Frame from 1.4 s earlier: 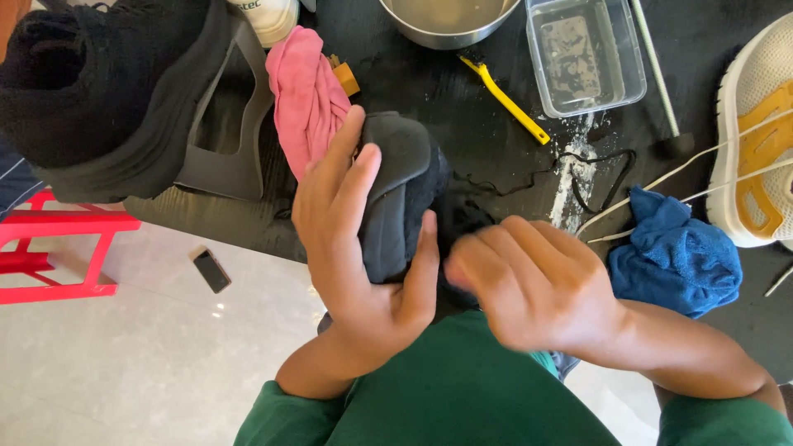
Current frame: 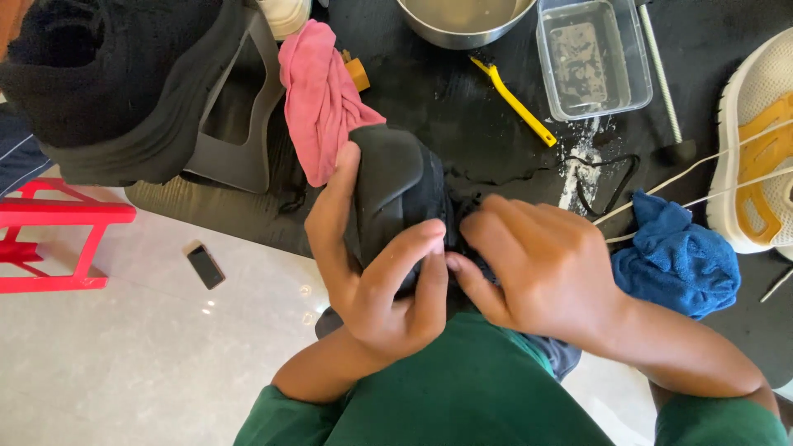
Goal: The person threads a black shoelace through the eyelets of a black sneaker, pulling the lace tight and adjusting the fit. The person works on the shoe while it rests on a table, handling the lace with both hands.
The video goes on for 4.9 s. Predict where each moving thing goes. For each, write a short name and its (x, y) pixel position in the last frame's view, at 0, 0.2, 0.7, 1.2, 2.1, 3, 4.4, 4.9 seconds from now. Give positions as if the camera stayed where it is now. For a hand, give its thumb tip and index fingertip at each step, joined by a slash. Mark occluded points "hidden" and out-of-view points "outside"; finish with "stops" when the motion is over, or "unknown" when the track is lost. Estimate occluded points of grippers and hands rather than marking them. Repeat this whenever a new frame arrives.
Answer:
black sneaker with orange insole: (406, 217) (405, 204) (411, 215) (397, 211) (400, 227) (464, 209) (451, 219) (452, 220)
black shoelace: (545, 171) (541, 171) (556, 170) (557, 171) (558, 173) (506, 180) (414, 169) (397, 166)
left hand: (418, 238)/(436, 225) (391, 188)/(406, 172) (415, 236)/(464, 234) (361, 186)/(364, 176) (384, 227)/(394, 230) (419, 122)/(419, 102) (393, 178)/(401, 188) (379, 176)/(375, 204)
right hand: (451, 254)/(484, 250) (457, 315)/(483, 333) (463, 249)/(494, 257) (454, 388)/(517, 352) (453, 386)/(501, 342) (517, 190)/(507, 197) (505, 196)/(530, 204) (457, 238)/(461, 211)

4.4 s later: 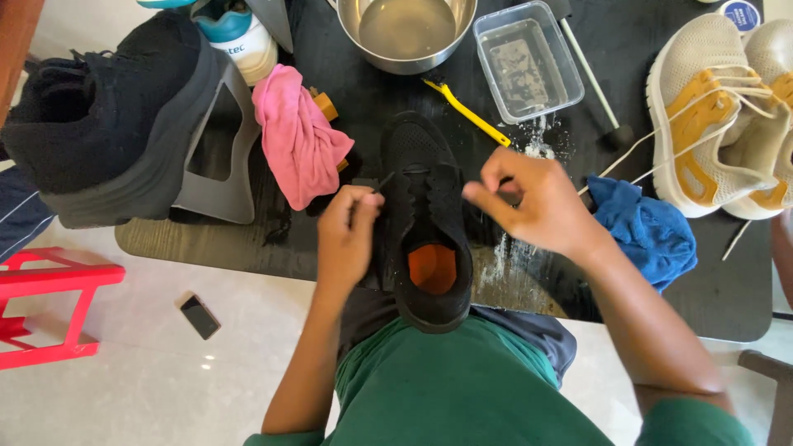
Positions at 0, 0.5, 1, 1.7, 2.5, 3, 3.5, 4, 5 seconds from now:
black sneaker with orange insole: (425, 221) (426, 222) (447, 211) (443, 218) (435, 223) (443, 227) (451, 221) (449, 220) (465, 198)
black shoelace: (387, 182) (371, 182) (372, 170) (522, 200) (522, 236) (567, 221) (598, 205) (547, 197) (414, 198)
left hand: (368, 192)/(377, 202) (356, 192)/(356, 219) (333, 168)/(337, 171) (505, 208)/(498, 204) (530, 254)/(519, 225) (476, 205)/(492, 194) (481, 226)/(468, 181) (422, 232)/(427, 201) (449, 166)/(444, 175)
right hand: (469, 194)/(491, 197) (432, 237)/(432, 211) (502, 190)/(529, 205) (530, 222)/(546, 226) (530, 251)/(543, 248) (678, 240)/(686, 234) (746, 227)/(779, 197) (673, 177)/(636, 196) (497, 197)/(502, 188)

